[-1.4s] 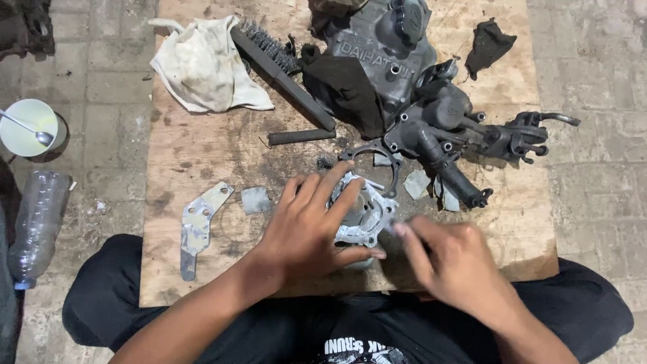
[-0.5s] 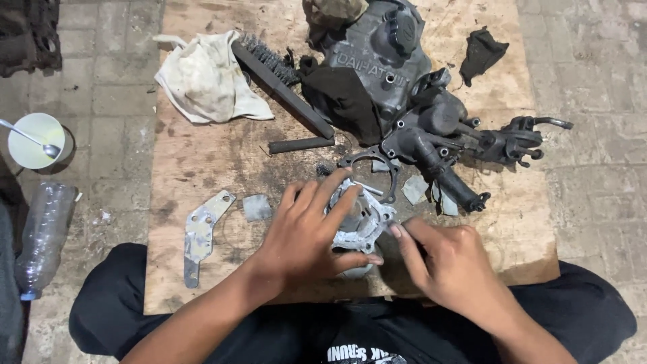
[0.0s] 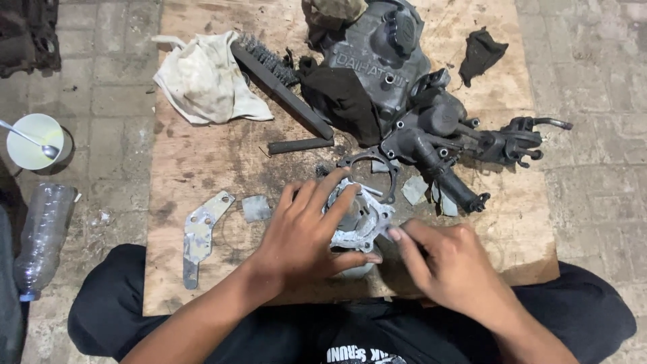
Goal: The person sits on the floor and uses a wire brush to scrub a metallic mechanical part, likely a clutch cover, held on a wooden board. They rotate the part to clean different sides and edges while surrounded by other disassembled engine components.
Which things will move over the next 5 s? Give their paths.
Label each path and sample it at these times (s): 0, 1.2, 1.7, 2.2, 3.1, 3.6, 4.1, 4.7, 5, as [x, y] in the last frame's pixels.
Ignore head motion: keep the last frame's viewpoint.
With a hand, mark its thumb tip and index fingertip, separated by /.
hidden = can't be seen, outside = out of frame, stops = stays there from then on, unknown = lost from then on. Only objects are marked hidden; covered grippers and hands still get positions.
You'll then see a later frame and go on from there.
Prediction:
flat metal scraper blade: [389, 233] [390, 233] [389, 243] [385, 245] [392, 232] [389, 241] [386, 250] stops
right hand: [397, 237]/[406, 255] [398, 237]/[406, 252] [398, 243]/[406, 264] [389, 246]/[401, 267] [399, 234]/[408, 258] [402, 244]/[403, 258] [396, 251]/[413, 270] [386, 247]/[391, 262] [384, 247]/[396, 264]

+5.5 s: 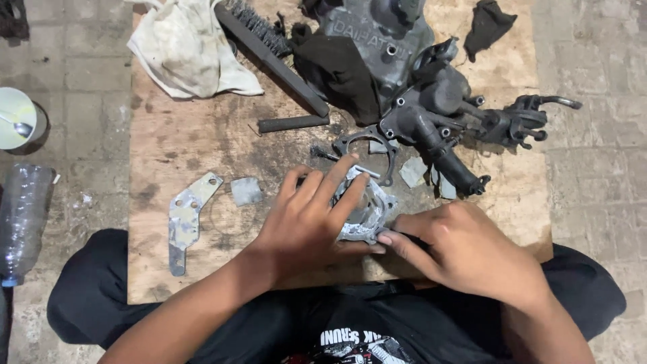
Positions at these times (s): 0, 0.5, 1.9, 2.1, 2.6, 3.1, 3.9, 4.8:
right hand: [392, 242]/[400, 245] [378, 240]/[390, 244] [395, 229]/[404, 247] [402, 235]/[399, 251] [395, 237]/[404, 259] [395, 234]/[411, 255] [404, 232]/[419, 253] [401, 244]/[412, 250]

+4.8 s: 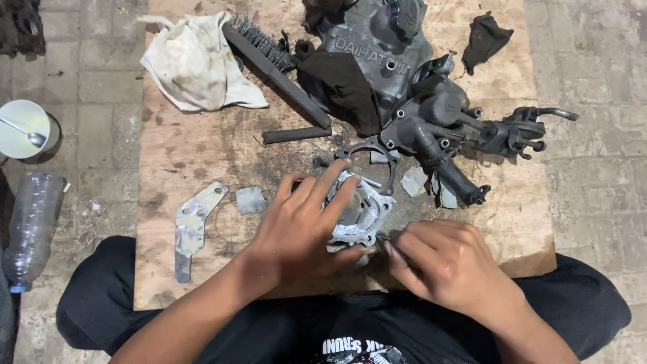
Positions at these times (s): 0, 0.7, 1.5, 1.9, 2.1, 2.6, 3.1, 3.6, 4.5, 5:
flat metal scraper blade: [385, 239] [384, 240] [381, 245] [383, 240] [384, 241] [388, 235] [390, 224] [388, 226] [381, 240] [381, 241]
right hand: [395, 247]/[406, 253] [394, 251]/[405, 257] [392, 253]/[399, 260] [392, 252]/[403, 259] [395, 251]/[405, 261] [396, 235]/[411, 244] [397, 228]/[411, 244] [397, 229]/[407, 247] [391, 238]/[400, 259] [389, 242]/[402, 268]

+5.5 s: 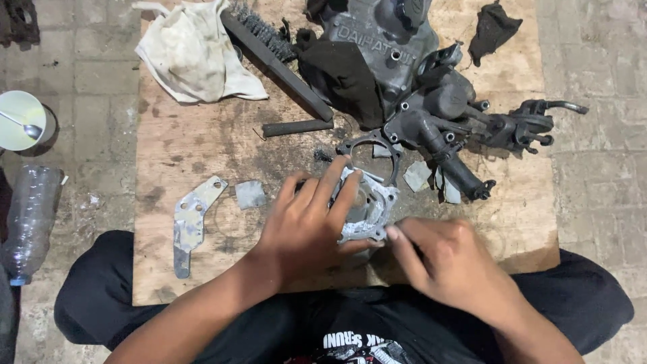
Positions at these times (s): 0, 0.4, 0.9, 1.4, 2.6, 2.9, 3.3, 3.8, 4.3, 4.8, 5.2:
flat metal scraper blade: [388, 232] [385, 237] [385, 232] [385, 233] [385, 233] [385, 231] [387, 228] [390, 225] [390, 225] [398, 218] [399, 220]
left hand: [368, 240]/[352, 170] [370, 241]/[351, 170] [370, 240]/[351, 169] [369, 237]/[349, 168] [371, 234]/[345, 165] [368, 232]/[345, 165] [370, 231]/[343, 165] [378, 229]/[341, 165] [364, 219]/[341, 166] [379, 248]/[339, 186] [378, 250]/[342, 163]
right hand: [394, 231]/[410, 262] [389, 240]/[401, 265] [392, 235]/[403, 257] [392, 234]/[405, 258] [391, 234]/[406, 265] [392, 232]/[402, 257] [393, 229]/[409, 257] [399, 224]/[409, 252] [397, 230]/[410, 251] [406, 227]/[414, 238] [410, 229]/[411, 234]

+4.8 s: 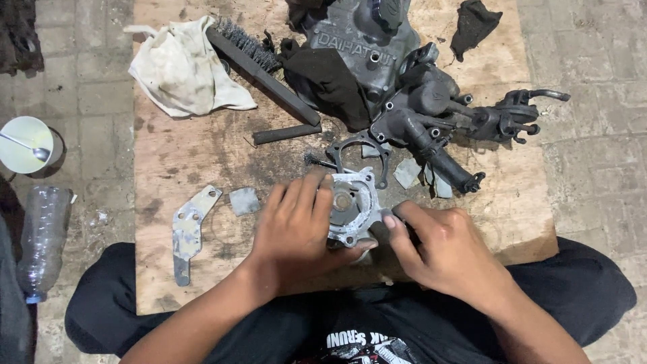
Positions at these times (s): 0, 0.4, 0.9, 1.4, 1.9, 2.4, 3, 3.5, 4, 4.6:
flat metal scraper blade: [387, 215] [388, 217] [381, 225] [382, 229] [380, 236] [378, 236] [389, 222] [386, 220] [385, 230] [384, 231]
left hand: [371, 246]/[328, 188] [369, 248]/[329, 165] [367, 241]/[330, 169] [324, 199]/[327, 167] [321, 200]/[325, 167] [323, 197]/[325, 169] [321, 195]/[323, 166] [337, 197]/[322, 166] [325, 191]/[322, 167] [326, 190]/[319, 164]
right hand: [396, 224]/[404, 234] [399, 226]/[400, 231] [400, 229]/[397, 242] [396, 237]/[400, 246] [394, 243]/[393, 249] [392, 242]/[393, 251] [406, 224]/[400, 233] [403, 223]/[401, 235] [404, 233]/[395, 241] [403, 235]/[390, 244]

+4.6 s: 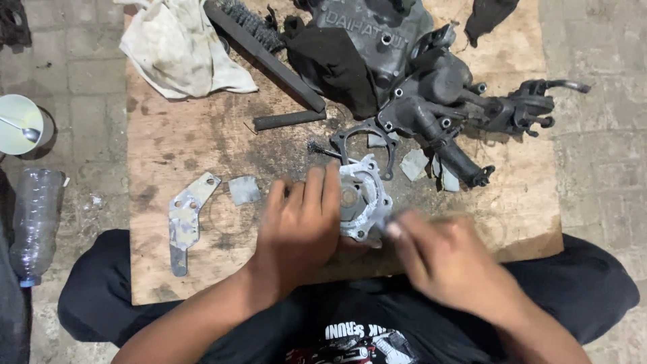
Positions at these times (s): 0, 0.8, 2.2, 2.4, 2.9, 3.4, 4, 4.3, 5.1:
left hand: [329, 181]/[323, 153] [380, 217]/[325, 154] [368, 237]/[342, 156] [365, 239]/[342, 157] [364, 239]/[345, 161] [369, 238]/[334, 156] [382, 235]/[327, 158] [329, 195]/[326, 155] [337, 198]/[326, 161]
right hand: [408, 229]/[395, 238] [408, 240]/[409, 250] [402, 229]/[403, 247] [410, 224]/[411, 238] [406, 234]/[407, 241] [410, 222]/[418, 235] [405, 214]/[411, 231] [403, 224]/[410, 238] [411, 212]/[415, 231]

